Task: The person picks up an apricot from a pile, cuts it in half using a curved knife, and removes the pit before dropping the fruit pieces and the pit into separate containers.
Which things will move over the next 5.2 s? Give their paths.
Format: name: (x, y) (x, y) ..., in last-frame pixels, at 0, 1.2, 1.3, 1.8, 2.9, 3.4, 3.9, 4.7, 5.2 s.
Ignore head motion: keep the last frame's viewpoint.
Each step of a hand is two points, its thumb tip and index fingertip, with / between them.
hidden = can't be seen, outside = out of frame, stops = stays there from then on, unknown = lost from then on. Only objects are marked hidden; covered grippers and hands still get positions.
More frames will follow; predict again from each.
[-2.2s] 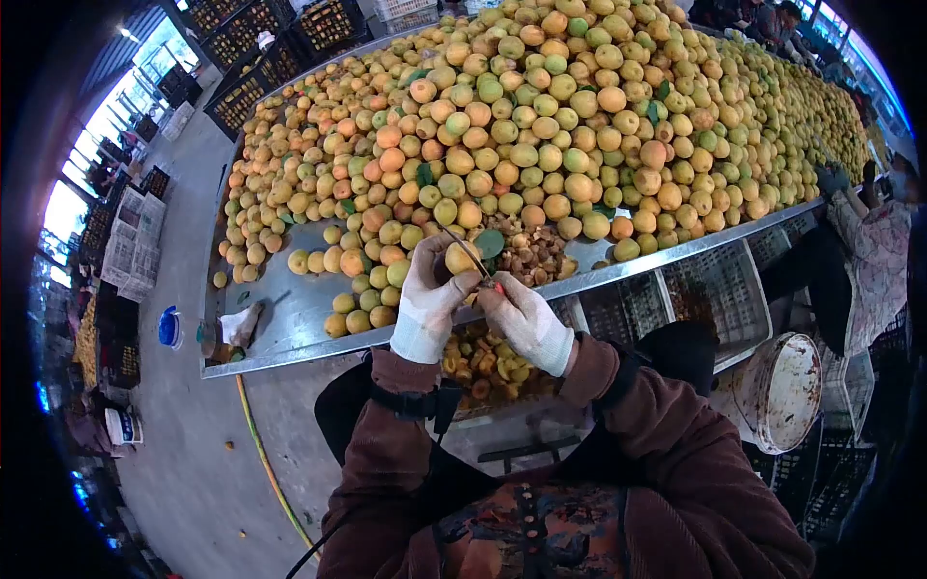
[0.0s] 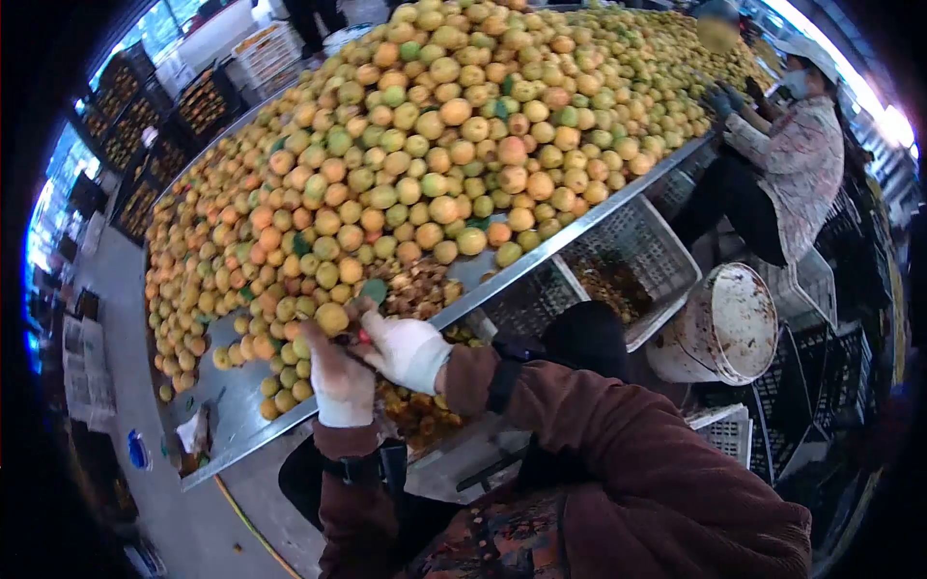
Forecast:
curved knife with red handle: (355, 336) (393, 284) (388, 289) (411, 261) (359, 325) (405, 227) (370, 292) (356, 300) (364, 302)
yellow-orange apricot: (332, 318) (373, 357) (369, 358) (394, 353) (360, 332) hidden hidden hidden hidden
left hand: (303, 326)/(338, 295) (366, 360)/(367, 341) (351, 354)/(367, 344) (377, 348)/(381, 330) (332, 314)/(359, 301) (406, 370)/(399, 355) (342, 347)/(321, 327) (317, 340)/(336, 304) (350, 336)/(338, 308)
right hand: (360, 350)/(371, 329) (385, 316)/(384, 315) (380, 321)/(383, 321) (372, 267)/(387, 302) (358, 341)/(359, 315) (393, 248)/(402, 245) (369, 304)/(373, 316) (363, 322)/(358, 327) (366, 324)/(372, 317)

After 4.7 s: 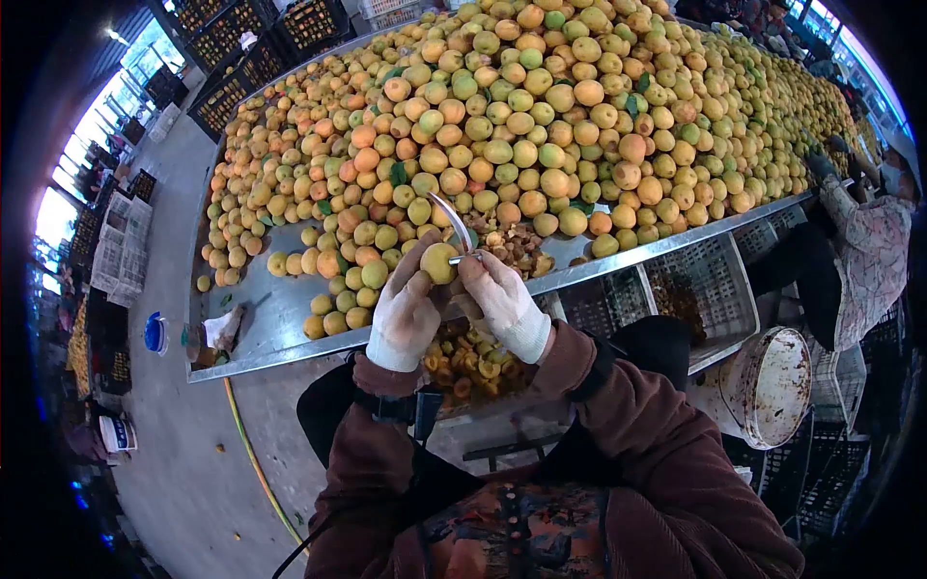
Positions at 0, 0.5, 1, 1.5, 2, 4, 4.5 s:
curved knife with red handle: (465, 243) (464, 248) (441, 274) (450, 273) (448, 268) (434, 293) (495, 238)
yellow apricot: (439, 262) (439, 266) (416, 253) (432, 256) (430, 247) (455, 321) (456, 303)
left hand: (411, 272)/(437, 241) (443, 278)/(435, 247) (420, 283)/(416, 257) (425, 271)/(434, 234) (424, 256)/(421, 233) (470, 306)/(468, 290) (418, 290)/(439, 287)
right hand: (468, 268)/(455, 272) (461, 270)/(465, 266) (442, 296)/(454, 294) (450, 294)/(458, 284) (444, 287)/(457, 265) (454, 294)/(463, 280) (479, 276)/(476, 267)

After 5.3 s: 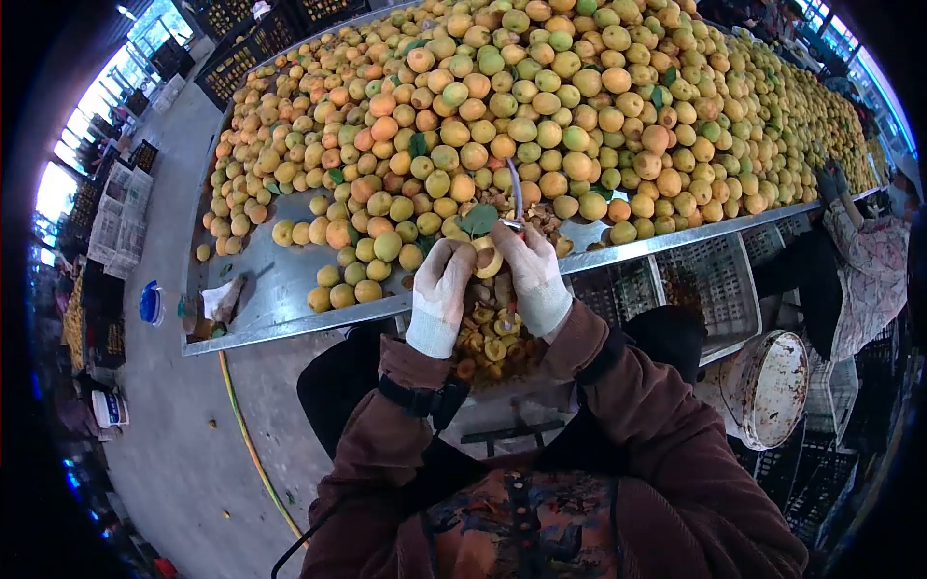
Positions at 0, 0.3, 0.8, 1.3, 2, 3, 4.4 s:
curved knife with red handle: (517, 213) (619, 184) (617, 194) (587, 196) (568, 194) (470, 230) (466, 226)
yellow apricot: (485, 259) (506, 264) (511, 263) (498, 259) (462, 245) hidden hidden
yellow-green apricot: (411, 256) (411, 256) (411, 256) (411, 256) (411, 256) (428, 236) (427, 238)
left hand: (467, 252)/(471, 258) (487, 258)/(491, 262) (495, 258)/(495, 260) (482, 243)/(496, 239) (457, 260)/(457, 234) (416, 263)/(412, 242) (424, 246)/(417, 221)
right hand: (507, 228)/(499, 238) (589, 177)/(575, 210) (583, 178)/(569, 210) (574, 182)/(567, 214) (571, 166)/(564, 193) (464, 247)/(455, 259) (462, 246)/(474, 243)

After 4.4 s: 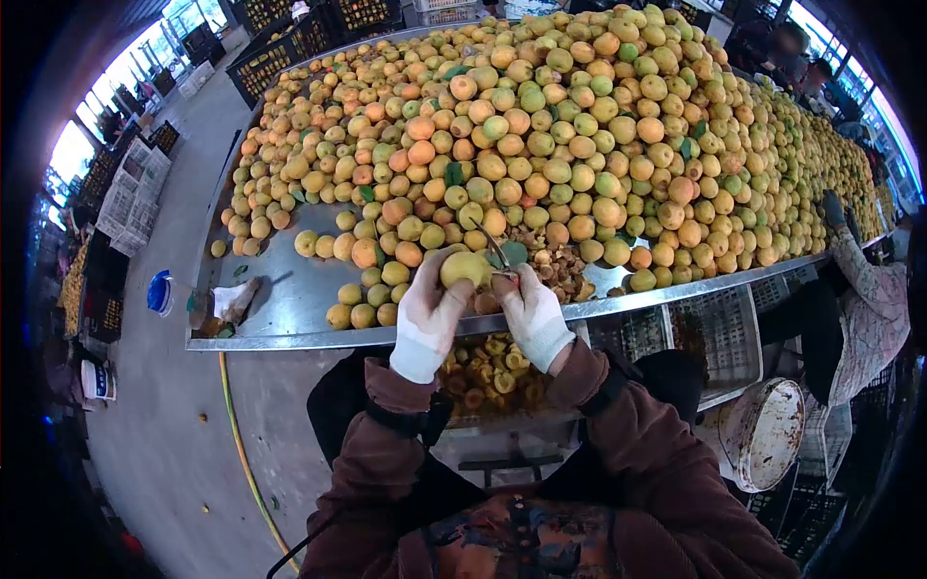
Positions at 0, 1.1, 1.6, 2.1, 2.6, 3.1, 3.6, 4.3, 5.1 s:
curved knife with red handle: (503, 263) (488, 285) (485, 283) (485, 284) (483, 284) (528, 241) (500, 287) (519, 268) (543, 292)
yellow-green apricot: (465, 272) (474, 267) (469, 269) (474, 268) (463, 266) (511, 287) (503, 316) (502, 298) (469, 315)
left hand: (466, 281)/(457, 254) (477, 276)/(463, 250) (487, 282)/(465, 250) (454, 267)/(491, 259) (439, 268)/(476, 253) (507, 291)/(508, 276) (484, 290)/(506, 291) (495, 302)/(501, 291) (445, 297)/(479, 300)
right hand: (498, 284)/(508, 281) (482, 304)/(492, 292) (482, 301)/(490, 287) (479, 301)/(498, 280) (473, 303)/(493, 290) (517, 262)/(526, 273) (506, 303)/(524, 295) (509, 286)/(517, 289) (520, 296)/(525, 292)

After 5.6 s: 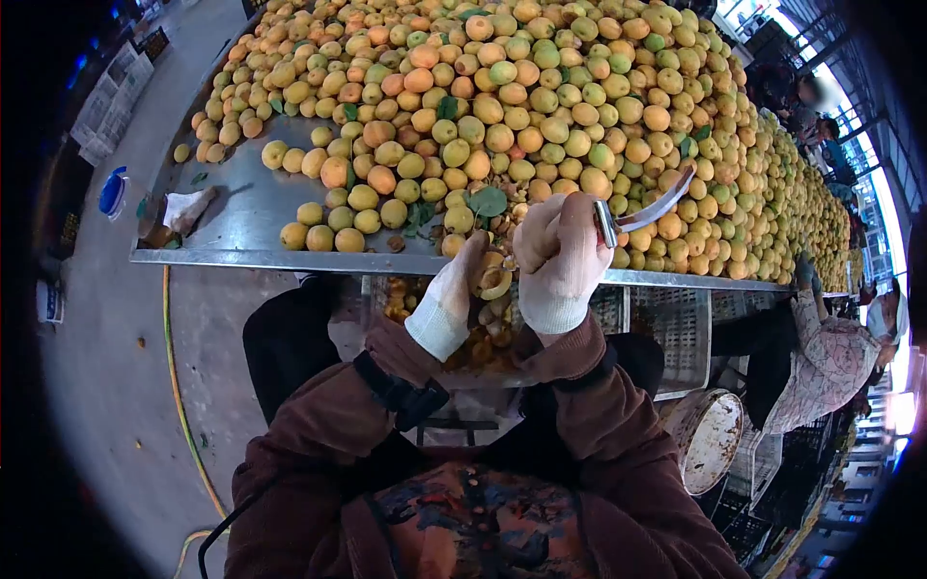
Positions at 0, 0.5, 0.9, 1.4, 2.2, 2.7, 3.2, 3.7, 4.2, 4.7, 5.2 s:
curved knife with red handle: (620, 223) (601, 209) (600, 210) (589, 211) (532, 210) (513, 219) (526, 223) (509, 228) (524, 234) (539, 221) (523, 231)
yellow-green apricot: (492, 276) (493, 277) (489, 275) (485, 282) (472, 258) (462, 248) (486, 233) (476, 251) (486, 267) hidden hidden
small greenish apricot: hidden hidden hidden hidden hidden hidden hidden hidden (413, 205) (484, 217) (498, 234)
left hand: (476, 249)/(476, 237) (498, 299)/(495, 237) (490, 274)/(493, 235) (482, 251)/(507, 258) (471, 255)/(483, 220) (459, 220)/(471, 213) (479, 245)/(486, 208) (461, 231)/(472, 223) (412, 189)/(415, 178) (484, 226)/(477, 202) (492, 253)/(502, 223)
right hand: (571, 201)/(561, 229) (579, 191)/(572, 231) (574, 191)/(569, 232) (542, 206)/(545, 242) (514, 215)/(502, 221) (484, 243)/(473, 243) (492, 250)/(502, 240) (483, 249)/(496, 244) (505, 266)/(509, 242) (532, 244)/(522, 237) (496, 256)/(521, 217)

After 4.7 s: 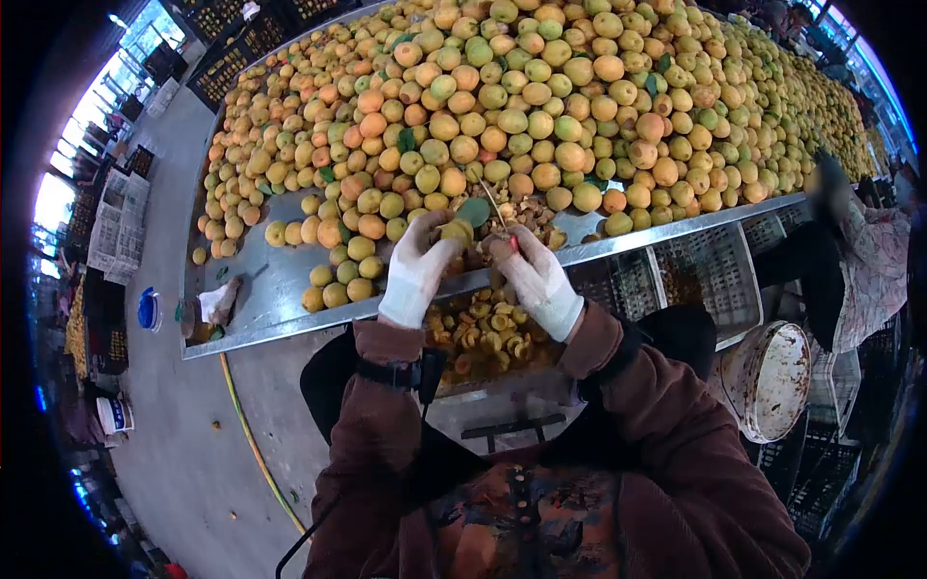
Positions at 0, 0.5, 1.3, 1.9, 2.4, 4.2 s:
curved knife with red handle: (501, 223) (483, 240) (460, 219) (464, 236) (444, 248) (444, 254)
small greenish apricot: (456, 234) (461, 251) (427, 239) (435, 252) (410, 231) (426, 237)
left hand: (456, 243)/(448, 222) (463, 270)/(460, 239) (417, 250)/(433, 217) (449, 260)/(440, 236) (403, 239)/(410, 208) (401, 235)/(437, 219)
right hand: (497, 248)/(493, 242) (463, 272)/(481, 226) (454, 262)/(452, 251) (461, 261)/(460, 254) (445, 275)/(452, 263) (444, 275)/(462, 258)

